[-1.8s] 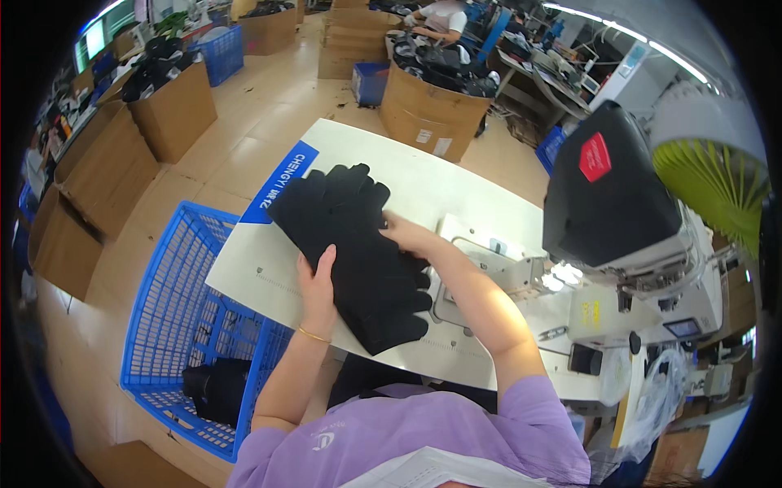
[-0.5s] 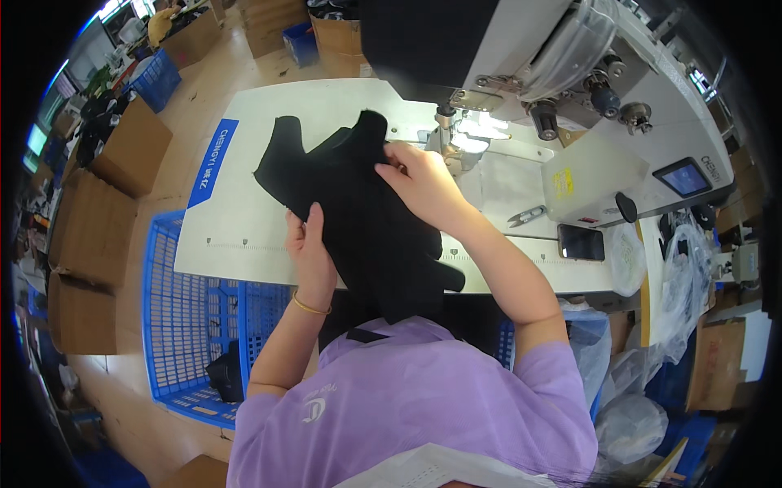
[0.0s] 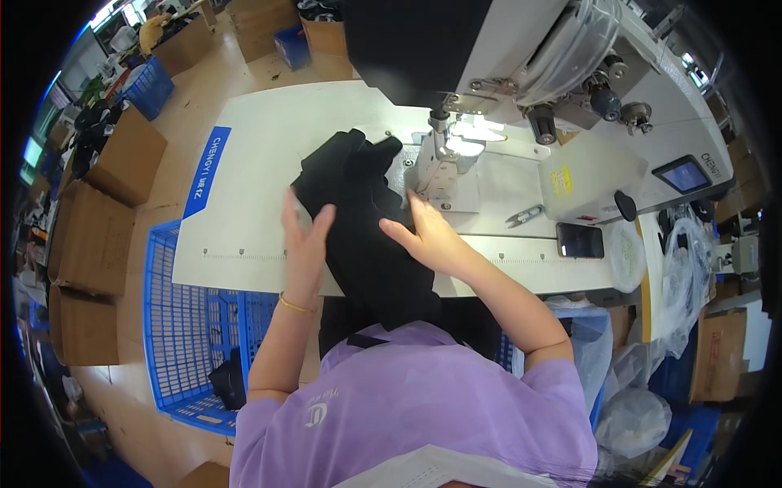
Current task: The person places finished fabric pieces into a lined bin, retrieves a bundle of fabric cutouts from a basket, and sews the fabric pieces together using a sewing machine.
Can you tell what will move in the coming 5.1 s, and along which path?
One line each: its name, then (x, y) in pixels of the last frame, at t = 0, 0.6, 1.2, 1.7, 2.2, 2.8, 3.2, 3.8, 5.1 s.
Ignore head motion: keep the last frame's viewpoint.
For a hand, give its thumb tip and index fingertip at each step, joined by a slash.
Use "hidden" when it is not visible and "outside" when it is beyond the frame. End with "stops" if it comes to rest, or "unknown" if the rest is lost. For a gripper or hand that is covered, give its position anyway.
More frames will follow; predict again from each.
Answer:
stack of sewn black fabric pieces: (364, 232) (355, 236) (390, 245) (427, 236) (421, 231) (429, 261) (419, 244) (423, 244) (541, 381)
left hand: (332, 209)/(298, 189) (331, 257)/(320, 239) (356, 273)/(307, 206) (281, 229)/(316, 217) (271, 208)/(314, 189) (271, 210)/(307, 192) (347, 289)/(350, 241) (356, 295)/(313, 202) (419, 288)/(429, 233)
right hand: (386, 221)/(407, 186) (362, 269)/(366, 191) (444, 275)/(399, 211) (549, 256)/(538, 234) (543, 234)/(519, 203) (552, 248)/(514, 215) (540, 255)/(506, 216) (545, 231)/(510, 193) (567, 359)/(554, 364)

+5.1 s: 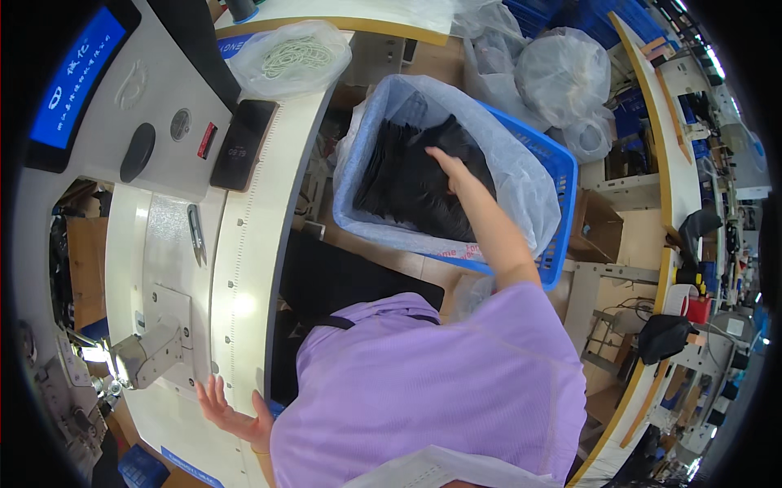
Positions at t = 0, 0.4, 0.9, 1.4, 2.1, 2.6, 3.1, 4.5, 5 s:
thin stack of black fabric cutouts: hidden hidden hidden (376, 472) (400, 420) (411, 401) (341, 485) (227, 418) (213, 398)
left hand: (251, 392)/(197, 392) (259, 389)/(240, 374) (268, 378)/(255, 365) (361, 452)/(356, 468) (390, 418)/(382, 442) (422, 397)/(398, 404) (360, 482)/(351, 482) (231, 436)/(227, 415) (229, 425)/(190, 417)
right hand: (425, 148)/(431, 158) (422, 185)/(458, 168) (432, 171)/(462, 157) (295, 314)/(269, 311) (279, 462)/(277, 469) (279, 460)/(278, 467) (309, 473)/(290, 485) (296, 465)/(292, 466) (230, 357)/(186, 380)

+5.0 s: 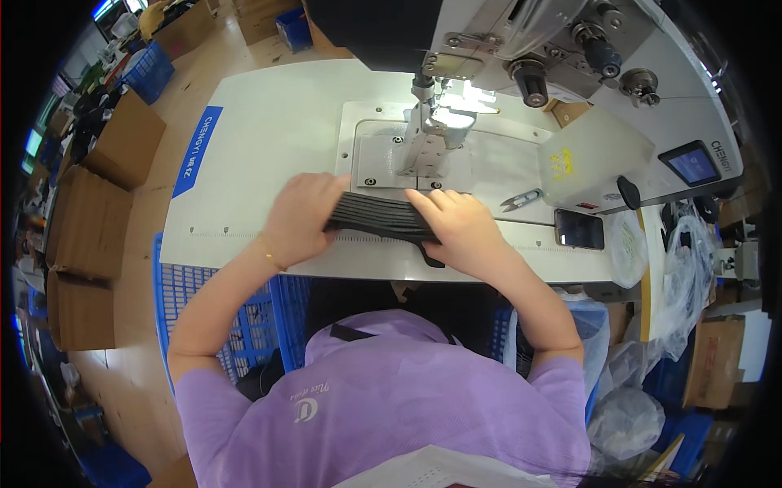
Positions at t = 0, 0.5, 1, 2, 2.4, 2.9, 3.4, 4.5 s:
thin stack of black fabric cutouts: (381, 217) (404, 214) (421, 209) stops
thick bundle of black fabric cutouts: (259, 378) (259, 378) (259, 378) (269, 383) (267, 359) (211, 299) (274, 220) hidden
white rubber band: (236, 380) (236, 380) (236, 380) hidden hidden (201, 302) (258, 222) (361, 228)
left hand: (336, 231)/(354, 183) (328, 193)/(319, 165) (221, 392)/(204, 375) (283, 381)/(282, 364) (268, 375)/(250, 348) (174, 268)/(193, 246) (229, 213)/(267, 186) unknown
right hand: (436, 243)/(412, 190) (464, 220)/(457, 193) (403, 284)/(394, 273) (331, 323)/(318, 316) (310, 327)/(300, 319) (219, 284)/(240, 229) (276, 226)/(293, 213) (374, 289)/(387, 286)

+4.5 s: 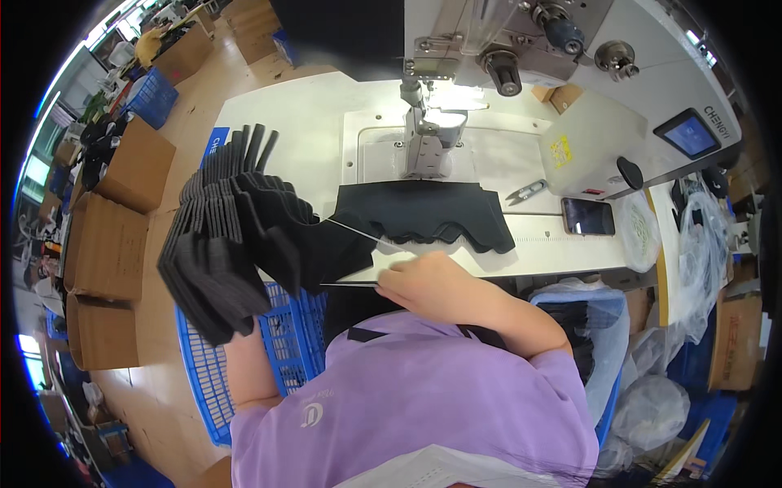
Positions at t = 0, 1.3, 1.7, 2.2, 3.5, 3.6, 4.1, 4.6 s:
thick bundle of black fabric cutouts: hidden hidden hidden hidden (288, 206) (299, 200) (256, 171) (274, 118)
white rubber band: (364, 235) (436, 206) (446, 294) hidden hidden hidden hidden hidden
stack of wide black fabric cutouts: hidden hidden hidden hidden (235, 130) (274, 137) (394, 209) (413, 197)
right hand: (382, 294)/(396, 290) (498, 252)/(489, 213) (435, 283)/(425, 301) (645, 222)/(646, 223) (262, 153)/(279, 100) (309, 132)/(317, 71) (405, 200)/(373, 176) (480, 206)/(504, 170)

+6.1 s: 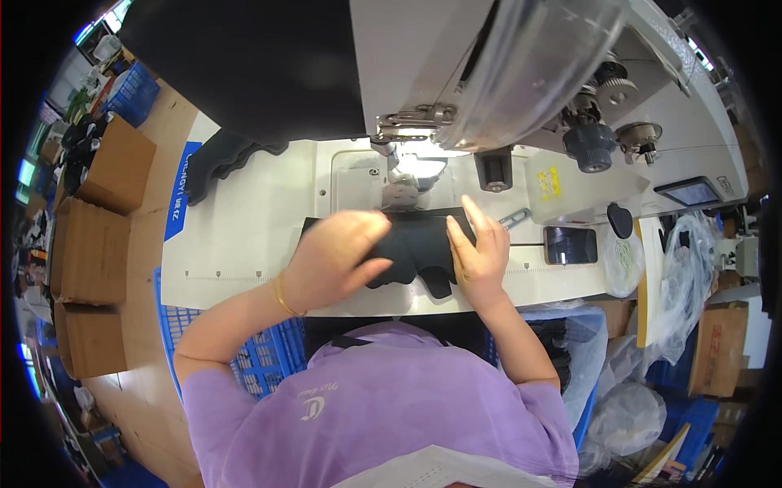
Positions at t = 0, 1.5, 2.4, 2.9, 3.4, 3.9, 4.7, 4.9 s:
narrow scalloped black fabric piece: hidden hidden (373, 197) (377, 195) (371, 174) (359, 190) (342, 216) (355, 202)
left hand: (379, 264)/(379, 214) (234, 132)/(226, 118) (380, 161)/(382, 160) (364, 164)/(361, 153) (364, 220)/(383, 199) (362, 167)/(375, 159) (327, 195)/(330, 152) (336, 186)/(341, 144)
right hand: (455, 234)/(455, 221) (400, 282)/(392, 248) (402, 212)/(392, 225) (404, 218)/(391, 229) (399, 204)/(388, 225) (389, 214)/(376, 225) (336, 288)/(311, 283) (371, 257)/(370, 241)

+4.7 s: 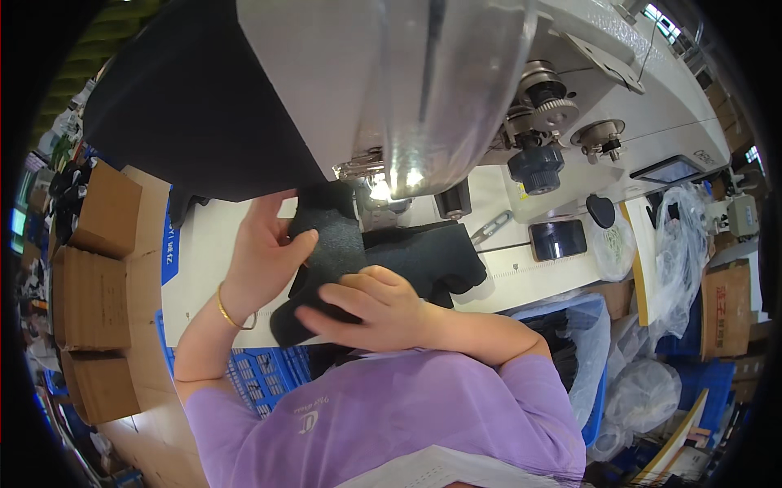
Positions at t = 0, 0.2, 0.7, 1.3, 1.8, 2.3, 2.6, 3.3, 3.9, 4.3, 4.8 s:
narrow scalloped black fabric piece: (324, 250) (333, 237) (358, 236) (357, 228) (343, 199) (325, 203) (325, 202) (227, 248) stops
wide scalloped black fabric piece: hidden hidden hidden hidden hidden (389, 265) (389, 265) (384, 260) (345, 250) (344, 232) (345, 229)
left hand: (309, 228)/(306, 186) (315, 220)/(314, 179) (356, 198)/(357, 193) (359, 268)/(367, 256) (336, 227)/(354, 202) (315, 190)/(308, 178) (300, 175)/(297, 178) (394, 257)/(396, 232) (352, 208)/(351, 203) (343, 189)/(353, 180) (350, 264)/(366, 254)
right hand: (329, 317)/(304, 317) (359, 284)/(356, 268) (379, 222)/(376, 234) (385, 261)/(385, 282) (374, 214)/(365, 235) (436, 243)/(446, 217) (442, 250)/(456, 222) (428, 233)/(417, 225) (382, 246)/(379, 246) (382, 221)/(392, 237) (386, 254)/(383, 269)

